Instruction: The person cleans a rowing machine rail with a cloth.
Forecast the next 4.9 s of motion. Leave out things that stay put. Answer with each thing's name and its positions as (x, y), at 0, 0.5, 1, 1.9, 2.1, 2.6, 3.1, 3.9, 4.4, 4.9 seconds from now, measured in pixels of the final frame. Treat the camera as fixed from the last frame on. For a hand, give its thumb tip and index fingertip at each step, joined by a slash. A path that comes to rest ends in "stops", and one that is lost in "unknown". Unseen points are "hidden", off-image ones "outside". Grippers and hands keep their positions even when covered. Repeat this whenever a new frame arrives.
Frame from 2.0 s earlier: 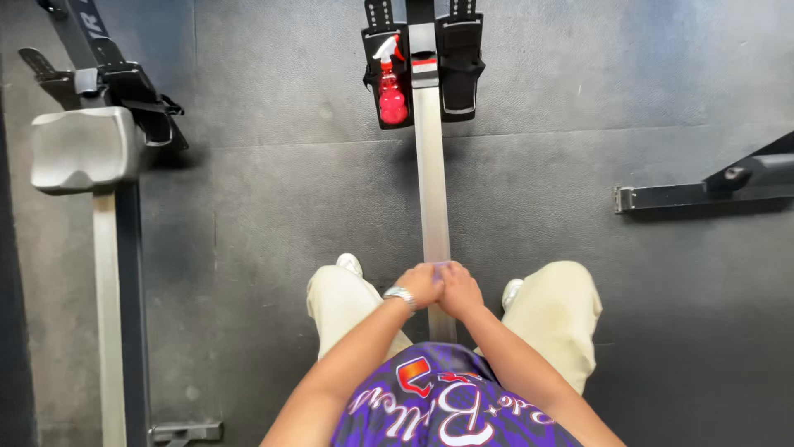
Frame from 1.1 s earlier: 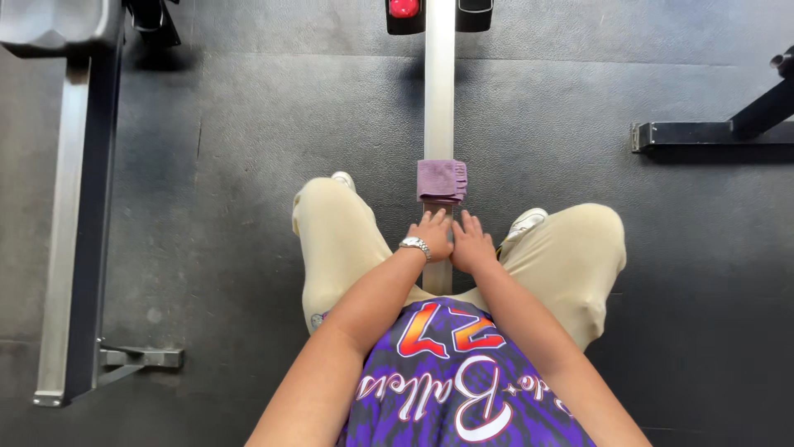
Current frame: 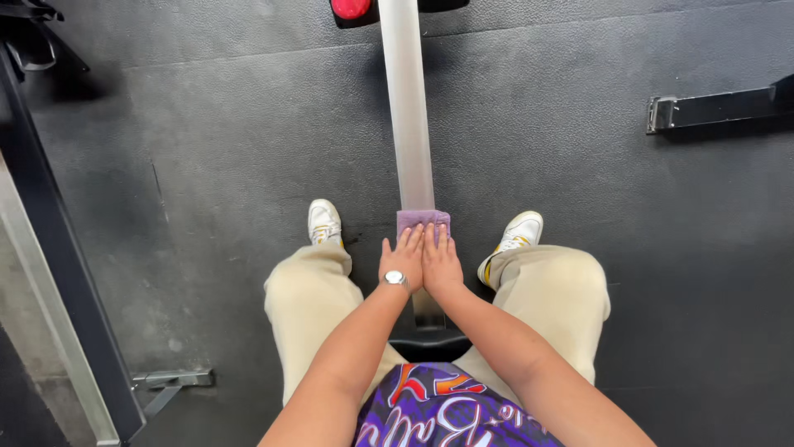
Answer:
purple cloth: (423, 228) (426, 271) (423, 305) (420, 277) (421, 283) (426, 310) (434, 329) (428, 304) (424, 266) (418, 218)
left hand: (417, 264)/(426, 242) (423, 309)/(434, 274) (423, 348)/(433, 307) (414, 312)/(435, 289) (424, 315)/(441, 287) (431, 346)/(433, 307) (434, 352)/(428, 320) (425, 340)/(430, 303) (417, 302)/(426, 268) (415, 248)/(418, 224)
right hand: (425, 256)/(422, 231) (427, 298)/(429, 269) (428, 329)/(427, 309) (421, 302)/(426, 285) (420, 301)/(430, 289) (430, 336)/(425, 303) (438, 358)/(433, 325) (435, 339)/(428, 302) (423, 307)/(422, 264) (431, 249)/(417, 227)

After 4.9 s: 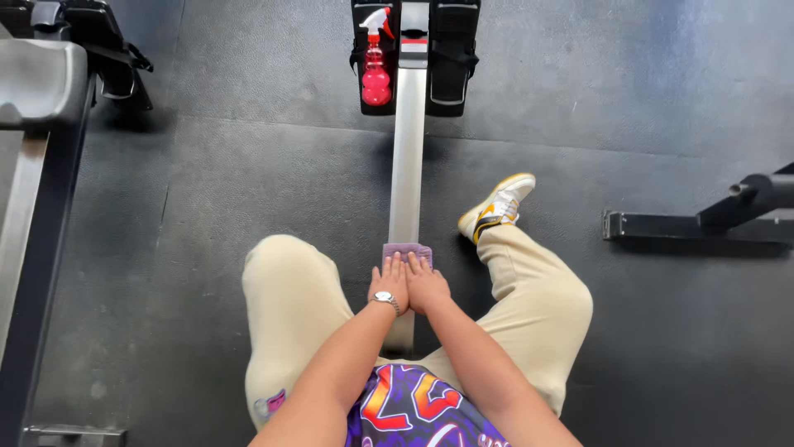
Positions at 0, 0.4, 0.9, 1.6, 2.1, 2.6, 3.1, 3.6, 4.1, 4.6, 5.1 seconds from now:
purple cloth: (407, 258) (406, 225) (410, 155) (417, 68) (419, 69) (413, 125) (407, 228) (403, 320) (402, 378) (400, 412) (395, 427)
left hand: (399, 287)/(405, 269) (391, 252)/(396, 235) (392, 192)/(402, 163) (407, 87)/(410, 77) (416, 80)/(413, 81) (405, 139)/(403, 144) (406, 243)/(400, 245) (408, 328)/(396, 320) (402, 381)/(395, 374) (393, 404)/(392, 400) (386, 416)/(383, 424)
right hand: (414, 289)/(404, 270) (411, 256)/(406, 235) (414, 188)/(409, 166) (419, 93)/(413, 81) (420, 92)/(414, 82) (415, 152)/(409, 146) (403, 255)/(396, 247) (393, 340)/(392, 332) (396, 389)/(400, 380) (393, 407)/(401, 410) (392, 412)/(399, 408)

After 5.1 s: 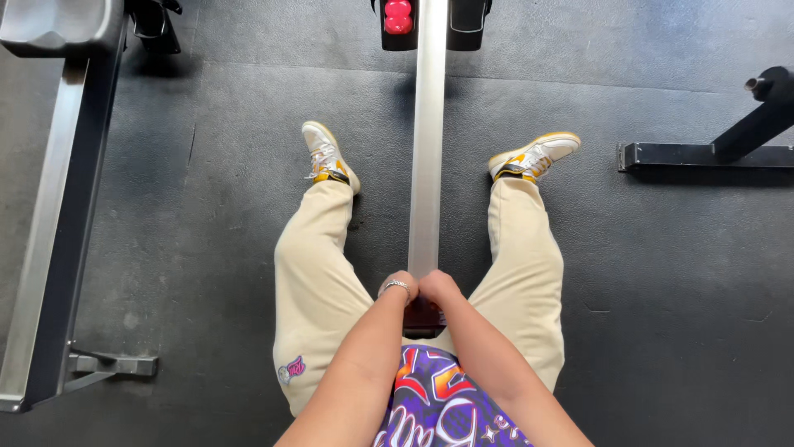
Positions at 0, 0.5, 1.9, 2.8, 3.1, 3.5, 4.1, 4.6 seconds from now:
purple cloth: (422, 310) (417, 290) (429, 109) (430, 23) (430, 6) (431, 10) (430, 12) (428, 80)
left hand: (414, 297)/(411, 307) (411, 290)/(406, 292) (427, 100)/(418, 111) (428, 15)/(419, 28) outside/(421, 12) (431, 1)/(425, 13) (422, 26)/(429, 13) (426, 91)/(430, 78)
right hand: (419, 296)/(425, 299) (423, 292)/(430, 293) (429, 102)/(437, 114) (429, 9)/(437, 24) outside/(437, 11) (432, 3)/(437, 15) (434, 25)/(434, 12) (430, 99)/(432, 84)

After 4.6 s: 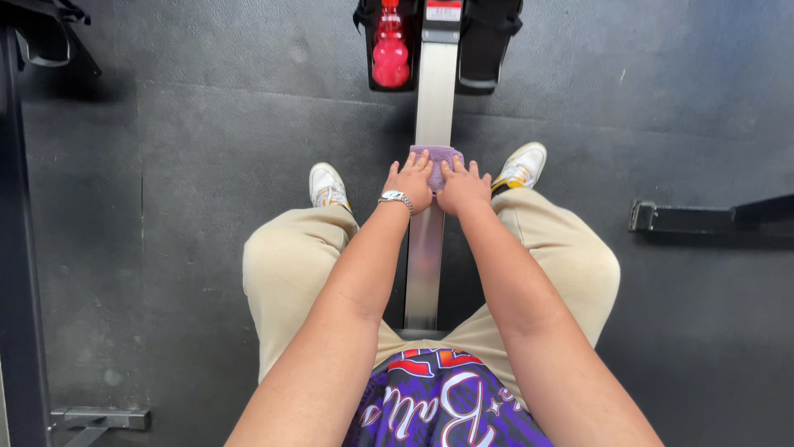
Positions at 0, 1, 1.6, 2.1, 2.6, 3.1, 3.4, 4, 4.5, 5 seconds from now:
purple cloth: (435, 168) (426, 343) (423, 386) (426, 384) (426, 342) (430, 277) (433, 234) (440, 169) (446, 133) (443, 114)
left hand: (433, 191)/(438, 163) (424, 373)/(427, 336) (417, 423)/(419, 382) (416, 417)/(420, 383) (418, 376)/(422, 345) (424, 306)/(428, 279) (428, 255)/(427, 237) (434, 192)/(432, 177) (434, 156)/(440, 138) (441, 134)/(440, 117)
right hand: (437, 196)/(440, 165) (433, 366)/(428, 335) (426, 412)/(426, 379) (425, 419)/(426, 383) (432, 376)/(429, 343) (435, 312)/(435, 282) (437, 275)/(435, 241) (454, 201)/(442, 181) (452, 164)/(448, 147) (450, 149)/(446, 126)

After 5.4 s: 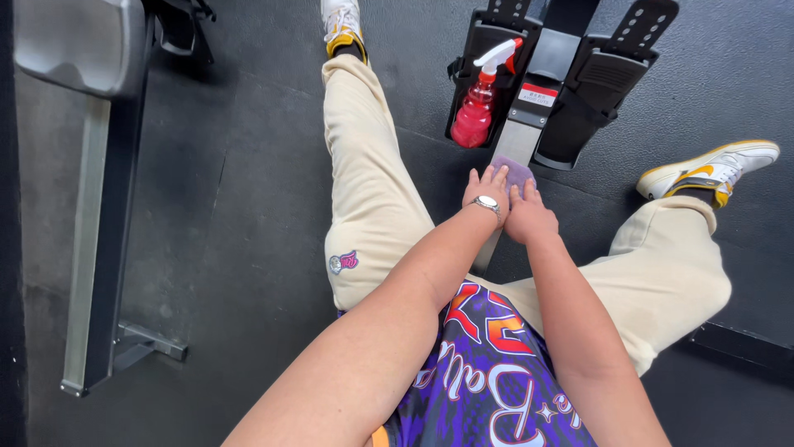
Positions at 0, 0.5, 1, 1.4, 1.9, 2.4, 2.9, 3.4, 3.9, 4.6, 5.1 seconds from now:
purple cloth: (511, 179) (505, 198) (488, 248) (492, 234) (508, 186) (510, 191) (502, 204) (505, 197) (514, 159) (507, 167) (482, 243)
left hand: (508, 210)/(509, 179) (497, 229)/(498, 197) (476, 268)/(481, 247) (485, 272)/(485, 234) (495, 216)/(502, 185) (499, 224)/(502, 189) (492, 240)/(492, 204) (489, 225)/(499, 201) (496, 185)/(506, 163) (487, 208)/(501, 171) (465, 280)/(476, 249)
right hand: (502, 215)/(513, 190) (494, 233)/(505, 208) (477, 278)/(488, 254) (480, 269)/(499, 234) (514, 215)/(519, 185) (504, 216)/(508, 205) (496, 237)/(508, 207) (503, 225)/(509, 198) (518, 188)/(515, 163) (516, 194)/(510, 169) (478, 282)/(486, 245)

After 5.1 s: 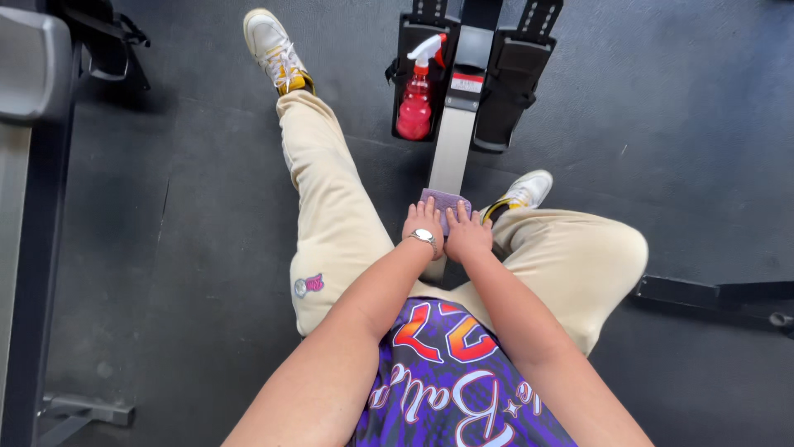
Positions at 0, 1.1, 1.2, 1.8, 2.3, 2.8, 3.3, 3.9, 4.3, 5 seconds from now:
purple cloth: (444, 210) (436, 255) (436, 252) (445, 217) (453, 170) (461, 121) (466, 104) (462, 113) (451, 171) (429, 288)
left hand: (434, 246)/(440, 217) (422, 285)/(431, 256) (424, 286)/(434, 256) (430, 256)/(441, 220) (439, 213)/(449, 179) (449, 155)/(456, 131) (452, 129)/(460, 114) (451, 133)/(456, 120) (438, 193)/(444, 176) (425, 323)/(424, 294)
right hand: (447, 248)/(448, 213) (434, 281)/(432, 254) (436, 280)/(431, 254) (447, 250)/(441, 225) (460, 202)/(452, 179) (460, 152)/(458, 131) (461, 136)/(460, 114) (454, 143)/(456, 124) (443, 201)/(444, 183) (419, 319)/(421, 295)

